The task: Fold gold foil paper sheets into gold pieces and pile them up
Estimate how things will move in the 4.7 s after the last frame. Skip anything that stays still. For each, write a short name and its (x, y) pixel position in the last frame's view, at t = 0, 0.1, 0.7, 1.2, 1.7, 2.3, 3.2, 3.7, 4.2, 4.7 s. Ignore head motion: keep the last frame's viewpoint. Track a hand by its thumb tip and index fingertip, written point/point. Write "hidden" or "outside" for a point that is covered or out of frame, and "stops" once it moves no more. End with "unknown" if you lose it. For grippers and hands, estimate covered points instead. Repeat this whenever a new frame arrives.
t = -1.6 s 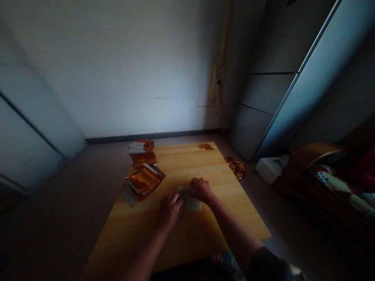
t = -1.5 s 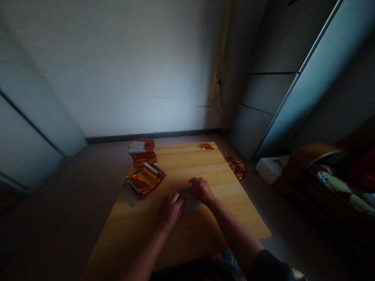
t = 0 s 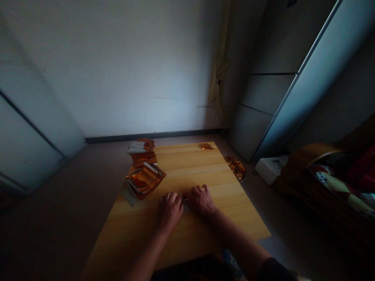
left hand: (181, 204)/(183, 198) (181, 204)/(182, 198) (179, 204)/(181, 196) (181, 203)/(185, 199) (182, 203)/(187, 198) (181, 204)/(185, 200) (183, 204)/(187, 199) (183, 204)/(187, 198) (185, 208)/(187, 201) (185, 211)/(187, 201)
right hand: (187, 199)/(185, 196) (187, 199)/(186, 197) (187, 200)/(185, 197) (192, 200)/(190, 198) (202, 197)/(199, 191) (193, 202)/(194, 204) (208, 197)/(204, 194) (206, 199)/(204, 197) (195, 215)/(195, 208) (196, 206)/(196, 208)

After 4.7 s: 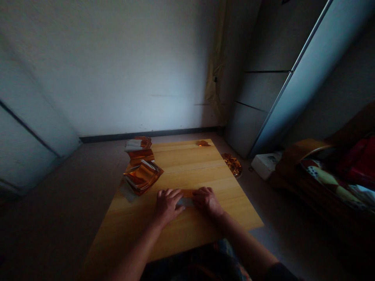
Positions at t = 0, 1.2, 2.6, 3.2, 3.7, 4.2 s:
left hand: (183, 205)/(185, 196) (183, 201)/(185, 202) (184, 213)/(186, 207) (185, 213)/(189, 205) (185, 214)/(190, 206) (189, 219)/(189, 208)

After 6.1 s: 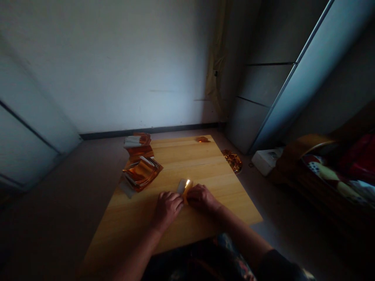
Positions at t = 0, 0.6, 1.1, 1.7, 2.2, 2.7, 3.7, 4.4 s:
left hand: (182, 202)/(184, 202) (182, 200)/(184, 201) (177, 205)/(183, 204) (177, 211)/(184, 199) (180, 213)/(185, 200) (181, 212)/(185, 203) (173, 193)/(174, 197) (177, 199)/(176, 199)
right hand: (188, 202)/(187, 200) (188, 202)/(186, 200) (186, 197)/(188, 198) (185, 194)/(185, 192) (186, 194)/(185, 192) (190, 193)/(188, 193) (185, 200)/(187, 202) (185, 201)/(185, 203)

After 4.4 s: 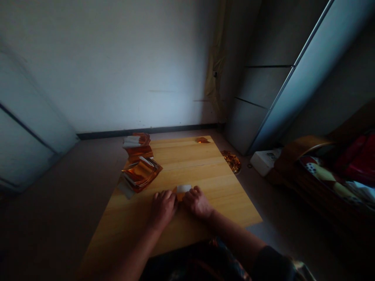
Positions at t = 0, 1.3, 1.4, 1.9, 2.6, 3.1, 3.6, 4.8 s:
left hand: (176, 200)/(176, 199) (178, 207)/(181, 197) (179, 207)/(181, 198) (180, 212)/(182, 200) (181, 212)/(182, 202) (185, 213)/(184, 198) (185, 211)/(184, 198) (173, 196)/(177, 196)
right hand: (184, 201)/(185, 203) (190, 194)/(191, 194) (190, 193)/(190, 194) (190, 194)/(190, 194) (186, 193)/(190, 190) (187, 192)/(190, 189) (189, 191)/(189, 189) (183, 205)/(181, 203)

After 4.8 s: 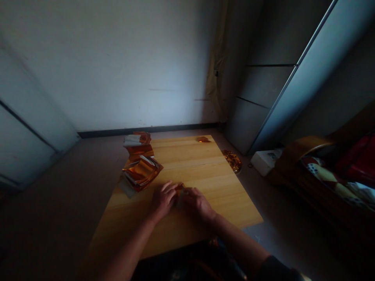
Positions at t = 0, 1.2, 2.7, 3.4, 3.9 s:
left hand: (173, 195)/(177, 195) (172, 199)/(177, 200) (174, 202)/(181, 192) stops

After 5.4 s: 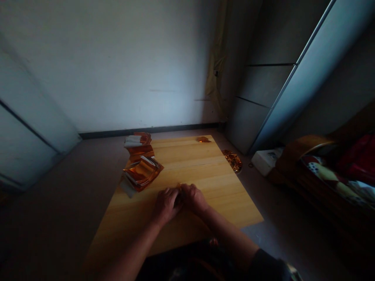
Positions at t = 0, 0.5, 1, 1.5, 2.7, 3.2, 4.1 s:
right hand: (184, 193)/(182, 190) (182, 194)/(179, 191) (182, 196)/(178, 190) (182, 194)/(178, 190) (180, 204)/(175, 189) (183, 198)/(177, 190) (186, 201)/(185, 205)

